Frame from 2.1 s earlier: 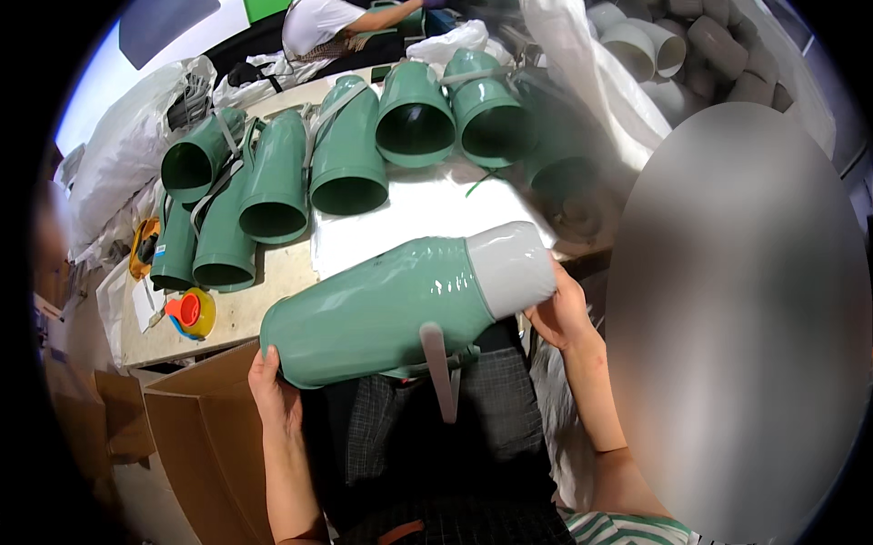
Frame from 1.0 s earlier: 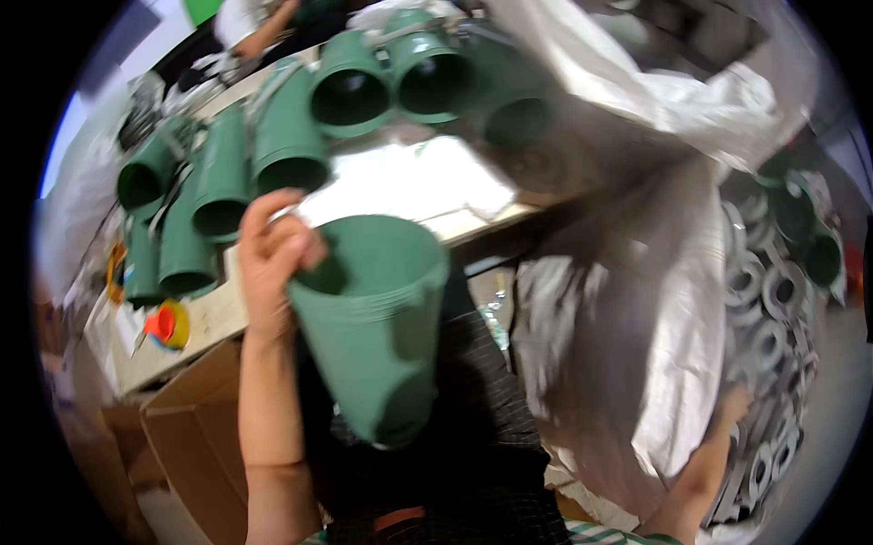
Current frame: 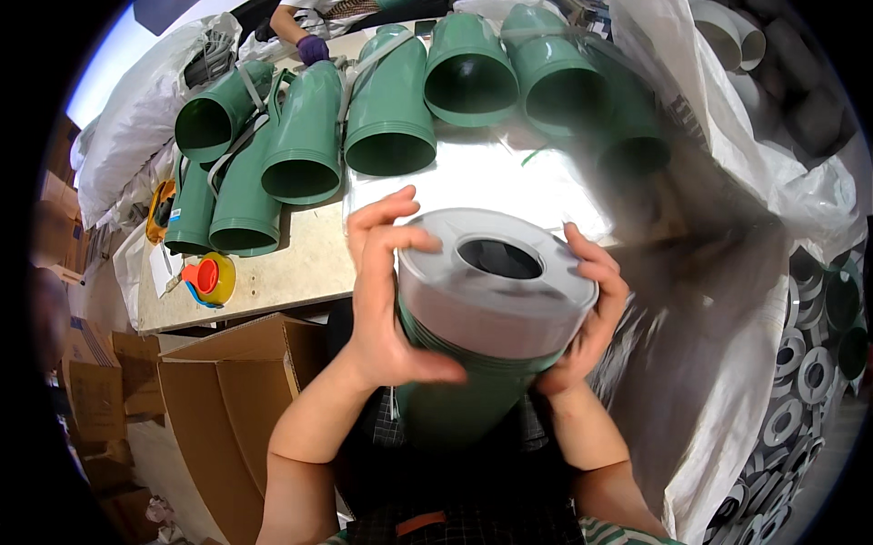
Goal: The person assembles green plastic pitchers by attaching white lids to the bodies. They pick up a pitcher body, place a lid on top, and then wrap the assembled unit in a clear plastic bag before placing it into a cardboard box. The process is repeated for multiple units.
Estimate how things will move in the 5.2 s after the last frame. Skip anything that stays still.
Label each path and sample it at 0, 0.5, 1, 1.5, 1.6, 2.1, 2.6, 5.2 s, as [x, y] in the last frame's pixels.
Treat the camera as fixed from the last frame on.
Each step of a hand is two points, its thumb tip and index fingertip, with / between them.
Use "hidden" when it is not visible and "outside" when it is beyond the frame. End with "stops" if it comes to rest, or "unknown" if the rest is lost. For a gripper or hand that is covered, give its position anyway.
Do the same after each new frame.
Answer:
green plastic pitcher: [471, 368] [480, 373] [480, 380] [498, 366] [519, 387] [518, 367] [514, 361] [514, 361]
gray ring-shaped lid: [496, 275] [514, 272] [528, 273] [581, 315] [618, 353] [610, 337] [600, 341] hidden
clear plastic bag: hidden hidden hidden hidden hidden [480, 196] [494, 211] [313, 476]
left hand: [475, 362]/[426, 239] [501, 340]/[483, 272] [535, 329]/[508, 277] [452, 248]/[459, 244] [428, 283]/[430, 284] [465, 190]/[461, 196] [488, 211]/[497, 225] [249, 437]/[252, 415]
right hand: [533, 376]/[592, 254] [511, 354]/[576, 288] [541, 337]/[565, 289] [648, 350]/[646, 342] [695, 341]/[663, 353] [674, 299]/[653, 311] [518, 245]/[525, 234] [292, 152]/[261, 116]

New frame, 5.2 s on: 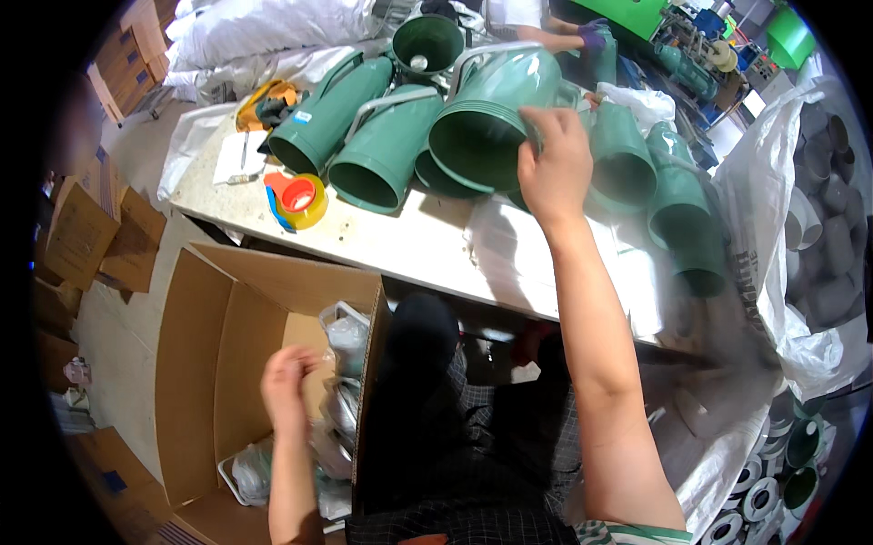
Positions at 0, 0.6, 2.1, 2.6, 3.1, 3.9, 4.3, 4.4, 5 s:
green plastic pitcher: [498, 120] [434, 269] [478, 350] [579, 356] [563, 398] [535, 385] [552, 372] [553, 385] [541, 387]
gray cup-shaped cap: hidden hidden [556, 471] [515, 464] [471, 453] [461, 445] [478, 413] hidden hidden
gray ring-shaped lid: hidden hidden hidden hidden hidden [624, 309] [625, 308] [644, 351] [636, 363]
left hand: [284, 371]/[293, 351] [294, 334]/[302, 301] [476, 261]/[467, 282] [621, 295]/[590, 295] [630, 334]/[627, 239] [615, 337]/[606, 282] [592, 287]/[597, 267] [505, 263]/[508, 263] [556, 244]/[549, 245]
right hand: [525, 155]/[530, 116] [712, 264]/[753, 239] [681, 442]/[701, 428] [732, 405]/[739, 398] [778, 315]/[761, 285] [622, 336]/[657, 307] [648, 339]/[652, 333] [706, 365]/[684, 373] [690, 344]/[670, 355]

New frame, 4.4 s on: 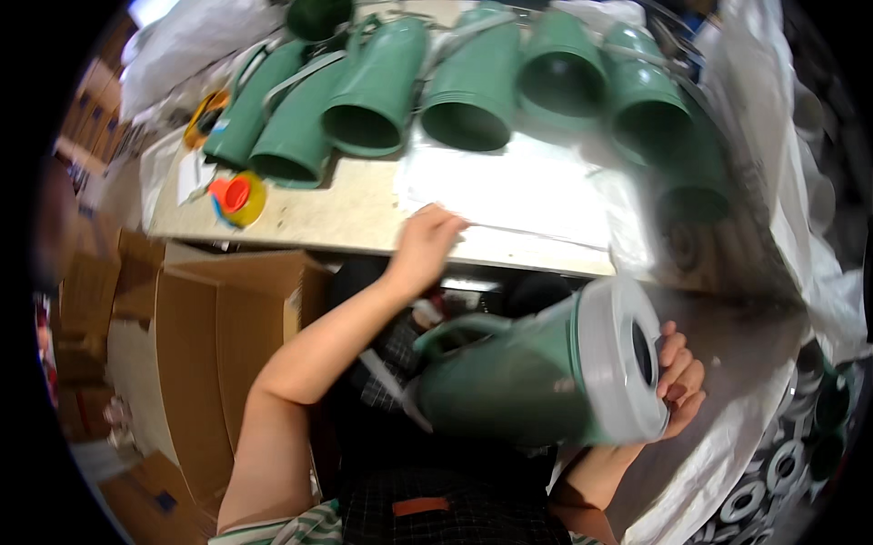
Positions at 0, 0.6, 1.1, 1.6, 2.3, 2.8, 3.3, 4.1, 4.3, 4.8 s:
green plastic pitcher: [507, 381] [502, 377] [502, 377] [502, 377] [502, 377] [502, 377] [502, 377] [230, 349] [210, 380] [295, 418]
clear plastic bag: hidden [526, 198] [540, 199] [534, 194] [541, 181] [544, 209] [600, 271] [254, 369] [215, 381] [295, 418]
left hand: [460, 230]/[466, 228] [538, 203]/[531, 204] [536, 191]/[529, 197] [528, 189]/[526, 200] [520, 155]/[520, 175] [533, 271]/[529, 277] [547, 250]/[551, 250] [380, 451]/[377, 439] [250, 394]/[265, 383] [246, 408]/[258, 394]
right hand: [703, 392]/[673, 395] [692, 350]/[664, 359] [633, 274]/[612, 272] [525, 240]/[542, 193] [542, 253]/[555, 227] [557, 264]/[552, 249] [693, 349]/[680, 340] [316, 392]/[307, 335] [321, 394]/[312, 365] [678, 296]/[676, 295]

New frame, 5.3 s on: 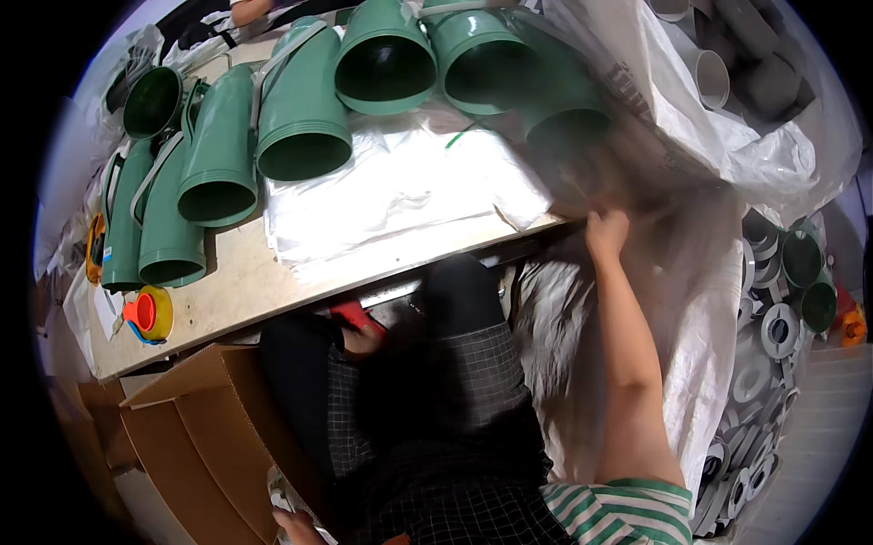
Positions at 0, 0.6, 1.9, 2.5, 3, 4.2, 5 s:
green plastic pitcher: hidden [205, 114] [322, 178] [338, 333] [310, 384] [460, 430] [409, 414]
gray cup-shaped cap: hidden hidden [545, 280] [524, 309] [463, 446] hidden hidden
gray ring-shaped lid: hidden hidden hidden hidden hidden [568, 309] [424, 275]
flat wooden stick: [576, 219] [591, 480] hidden outside stops
left hand: [280, 504]/[280, 502] [246, 300]/[230, 285] [254, 328]/[244, 326] [212, 377]/[201, 334] [160, 386]/[165, 340] [442, 433]/[425, 193] [337, 357]/[331, 185]
right hand: [590, 203]/[591, 201] [562, 491]/[546, 486] [552, 337]/[607, 195] [592, 314]/[565, 225] [479, 427]/[477, 383] [581, 397]/[598, 341] [504, 334]/[501, 206]

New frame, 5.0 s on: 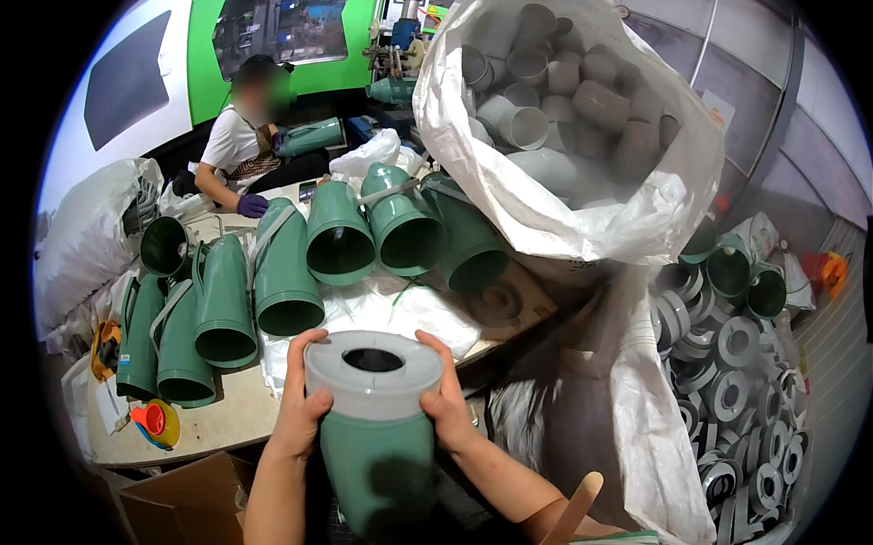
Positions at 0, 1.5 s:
left hand: [329, 395]/[319, 327] [343, 366]/[352, 390]
right hand: [420, 395]/[421, 333] [370, 417]/[379, 387]

